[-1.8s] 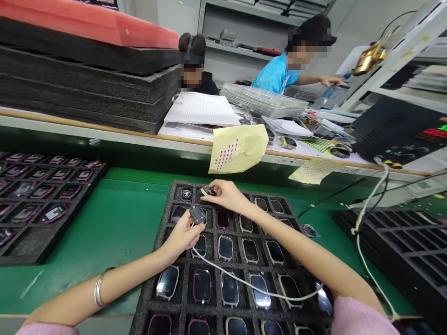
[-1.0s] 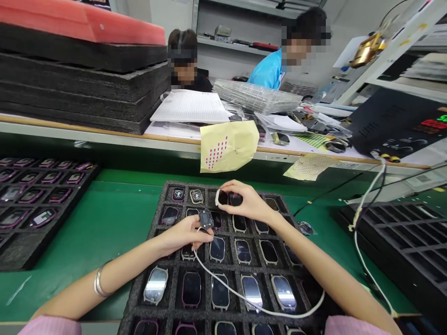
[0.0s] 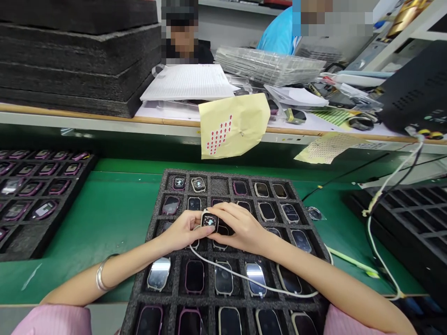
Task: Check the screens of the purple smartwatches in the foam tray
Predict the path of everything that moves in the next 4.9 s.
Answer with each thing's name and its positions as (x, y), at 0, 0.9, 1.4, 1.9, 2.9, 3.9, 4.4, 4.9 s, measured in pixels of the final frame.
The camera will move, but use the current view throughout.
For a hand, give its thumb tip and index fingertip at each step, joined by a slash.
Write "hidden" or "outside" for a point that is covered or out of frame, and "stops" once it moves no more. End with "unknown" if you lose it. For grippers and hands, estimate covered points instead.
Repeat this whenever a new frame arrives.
black charging dock with white cable: (205, 214) (209, 212) (232, 210) hidden hidden (236, 213) (249, 214) hidden
silver smartwatch: (210, 221) (219, 188) stops
purple smartwatch: (240, 187) (242, 185) (249, 188) (232, 208) (234, 217) (244, 190) stops
silver smartwatch: (262, 189) (262, 189) (262, 189) (262, 189) (262, 189) (262, 187) (267, 192) (247, 215)
left hand: (218, 230)/(214, 231) (221, 223)/(217, 220) (248, 229)/(241, 219) (242, 214)/(234, 217) (241, 223)/(237, 221) (253, 226)/(242, 221) (264, 233)/(254, 221) (264, 223)/(253, 218)
right hand: (210, 234)/(206, 212) (233, 191)/(227, 179) (244, 200)/(240, 186) (233, 221)/(224, 204) (233, 229)/(229, 210) (255, 190)/(250, 180) (262, 202)/(258, 189) (247, 227)/(241, 208)

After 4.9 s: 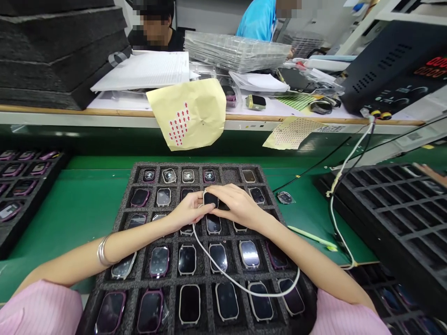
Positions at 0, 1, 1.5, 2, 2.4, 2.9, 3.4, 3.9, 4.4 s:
silver smartwatch: (211, 199) (213, 206) (233, 175) stops
silver smartwatch: (249, 175) (249, 175) (250, 175) (251, 176) (229, 193) (212, 205) (213, 209) (214, 210) (253, 172)
left hand: (221, 204)/(217, 202) (220, 212)/(216, 212) (222, 211)/(222, 201) (224, 212)/(223, 203) (224, 215)/(220, 206) (221, 210)/(217, 209) (221, 217)/(217, 217) (220, 215)/(218, 216) (224, 217)/(225, 208)
right hand: (211, 210)/(205, 192) (211, 219)/(209, 197) (227, 186)/(226, 170) (251, 182)/(247, 173) (231, 199)/(229, 184) (214, 213)/(210, 199) (214, 219)/(212, 202) (212, 220)/(212, 203) (246, 181)/(247, 170)

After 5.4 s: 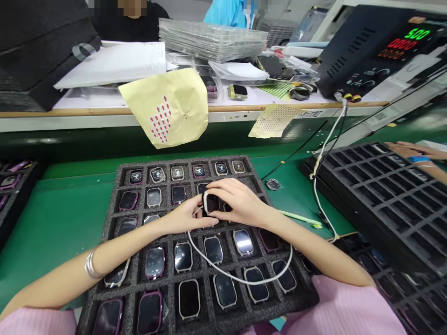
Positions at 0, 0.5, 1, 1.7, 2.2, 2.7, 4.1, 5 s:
silver smartwatch: (212, 203) (205, 200) (204, 203) (207, 208) (208, 207) (208, 209) hidden (253, 188)
silver smartwatch: (226, 189) (226, 189) (226, 189) (226, 189) (226, 189) (226, 189) (226, 189) (208, 205)
left hand: (217, 220)/(216, 204) (213, 203)/(208, 204) (211, 207)/(213, 204) (212, 212)/(214, 208) (212, 212)/(213, 209) (212, 214)/(213, 211) (214, 214)/(214, 205) (218, 220)/(211, 213)
right hand: (213, 212)/(209, 197) (202, 209)/(200, 193) (202, 219)/(201, 195) (204, 219)/(203, 199) stops

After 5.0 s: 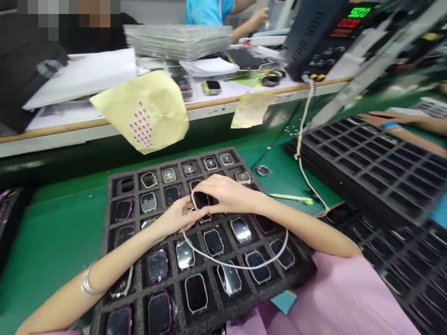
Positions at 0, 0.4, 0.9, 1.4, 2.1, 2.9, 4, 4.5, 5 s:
silver smartwatch: (242, 176) (242, 176) (240, 175) (241, 173) (232, 171) stops
silver smartwatch: (200, 199) (193, 202) (197, 206) (197, 205) (197, 203) hidden (213, 180) stops
silver smartwatch: (196, 186) (196, 186) (196, 186) (196, 186) (196, 186) (194, 186) (171, 208) stops
left hand: (210, 211)/(204, 206) (204, 202)/(198, 208) (203, 206)/(201, 211) (203, 207)/(200, 211) (203, 204)/(203, 205) (187, 216)/(187, 212) (182, 210)/(184, 209) stops
right hand: (201, 210)/(195, 197) (203, 206)/(197, 189) (233, 183)/(233, 174) (232, 181)/(234, 172) (201, 215)/(193, 190) (195, 194)/(194, 182) (174, 220)/(170, 201) stops

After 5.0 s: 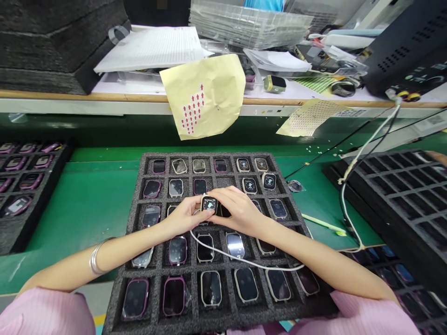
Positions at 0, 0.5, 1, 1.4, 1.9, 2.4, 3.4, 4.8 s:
silver smartwatch: (209, 206) (227, 185) stops
purple smartwatch: (200, 187) (200, 187) (202, 180) (187, 204) (187, 211) (188, 212) (188, 212) (204, 183)
silver smartwatch: (175, 188) (175, 188) (175, 188) (175, 188) (175, 188) (175, 188) (175, 188) (171, 214)
left hand: (218, 210)/(218, 206) (200, 218)/(197, 215) (195, 220)/(193, 212) (194, 212)/(192, 209) (191, 213)/(192, 211) (191, 214)/(193, 212) (192, 216)/(194, 211) (177, 230)/(167, 234)
right hand: (207, 216)/(206, 197) (222, 192)/(220, 176) (198, 190)/(199, 179) (185, 216)/(180, 200) (183, 224)/(180, 203) (184, 224)/(180, 202) (184, 226)/(181, 203) (174, 219)/(171, 207)

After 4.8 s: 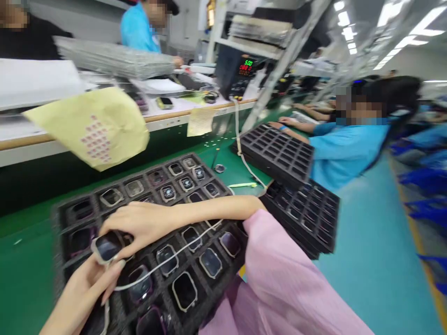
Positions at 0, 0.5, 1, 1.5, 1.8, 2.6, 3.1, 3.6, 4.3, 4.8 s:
silver smartwatch: (107, 247) (96, 245) (91, 251) (90, 251) (90, 251) (101, 216) (88, 222) (71, 229) stops
purple smartwatch: (80, 238) (80, 238) (80, 238) (80, 238) (80, 238) (80, 238) (79, 222) (84, 260) (81, 265) (87, 268)
left hand: (124, 258)/(115, 271) (113, 244)/(117, 242) (109, 245)/(116, 242) (108, 244)/(115, 244) (110, 245)/(115, 244) (100, 266)/(102, 258) (95, 270)/(98, 258) (82, 269)/(94, 259) (74, 272)/(88, 265) (83, 270)/(95, 261)
right hand: (115, 249)/(105, 240) (111, 251)/(95, 242) (110, 251)/(92, 243) (112, 252)/(93, 243) (111, 253)/(93, 243) (102, 223)/(91, 211) (73, 234)/(75, 219) (92, 272)/(63, 265) (85, 275)/(58, 270) (90, 278)/(66, 268)

